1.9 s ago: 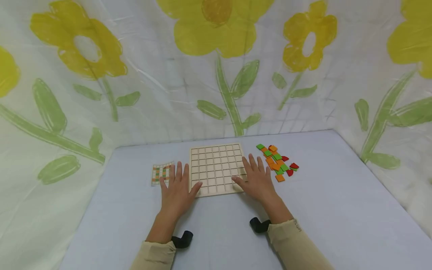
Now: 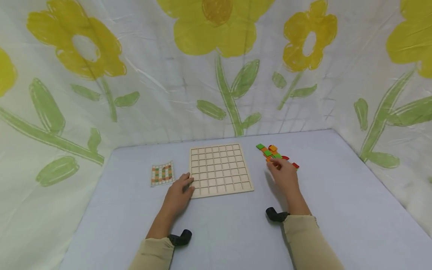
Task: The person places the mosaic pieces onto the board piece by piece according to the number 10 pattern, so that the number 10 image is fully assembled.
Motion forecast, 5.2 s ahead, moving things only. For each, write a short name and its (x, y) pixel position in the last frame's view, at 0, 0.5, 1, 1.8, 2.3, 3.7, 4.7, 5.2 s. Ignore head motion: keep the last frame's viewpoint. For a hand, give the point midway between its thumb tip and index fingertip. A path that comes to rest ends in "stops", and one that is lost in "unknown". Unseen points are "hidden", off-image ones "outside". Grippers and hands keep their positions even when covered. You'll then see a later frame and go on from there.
red quarter-circle tile: (286, 157) (286, 157) (282, 155) (234, 157) (232, 158) (232, 153) stops
right hand: (266, 162) (283, 157) (281, 156) (233, 156) (231, 159) (231, 153) (227, 152) (228, 154)

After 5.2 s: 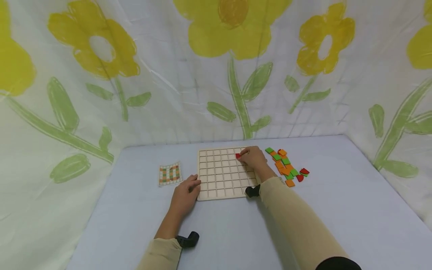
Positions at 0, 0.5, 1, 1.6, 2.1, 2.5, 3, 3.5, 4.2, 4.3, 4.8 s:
orange square tile: (279, 164) (279, 164) (279, 164) (279, 164) (279, 164) (279, 162) (278, 163) (243, 155) (231, 156) stops
right hand: (236, 157) (235, 156) (238, 156) (262, 155) (280, 160) (277, 163) (275, 165) (240, 155) (228, 156) (228, 155) (263, 147)

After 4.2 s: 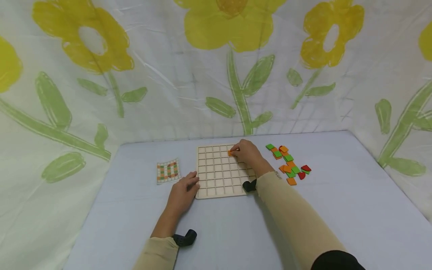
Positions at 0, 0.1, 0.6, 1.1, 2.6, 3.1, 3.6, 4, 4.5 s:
green square tile: (270, 147) (270, 147) (271, 145) (269, 149) (240, 158) stops
right hand: (228, 153) (228, 152) (264, 144) (265, 149) (237, 154) (237, 151) (261, 155) (283, 165) (279, 167)

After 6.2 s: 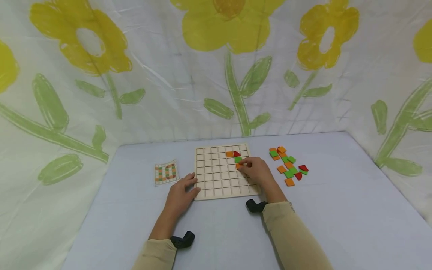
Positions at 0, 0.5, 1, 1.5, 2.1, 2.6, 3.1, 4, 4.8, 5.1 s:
green square tile: (273, 154) (273, 154) (272, 155) (271, 159) (242, 174) stops
red quarter-circle tile: (298, 176) (298, 176) (298, 176) (298, 176) (298, 176) (298, 176) (298, 176) (300, 176) (281, 170) (249, 177)
right hand: (236, 165) (265, 153) (271, 155) (268, 159) (239, 174) (239, 173) (239, 173) (298, 176) (277, 171) (249, 177)

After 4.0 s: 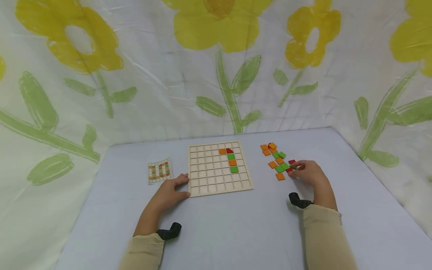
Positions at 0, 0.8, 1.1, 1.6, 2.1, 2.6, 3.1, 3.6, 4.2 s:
red quarter-circle tile: (290, 170) (272, 166) (241, 173) (235, 177) stops
orange square tile: (273, 165) (273, 165) (273, 165) (273, 165) (273, 165) (273, 165) (270, 165) (266, 167) (227, 179)
right hand: (288, 171) (268, 167) (241, 173) (234, 176) (234, 176) (245, 167) (266, 165) (263, 167) (226, 181)

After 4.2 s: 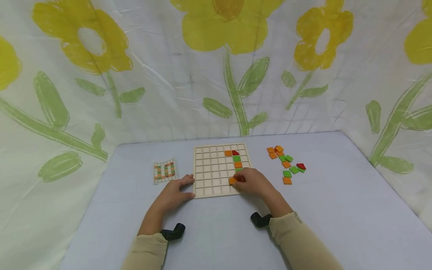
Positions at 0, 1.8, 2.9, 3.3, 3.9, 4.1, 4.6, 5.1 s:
red quarter-circle tile: hidden hidden (233, 173) (223, 179) stops

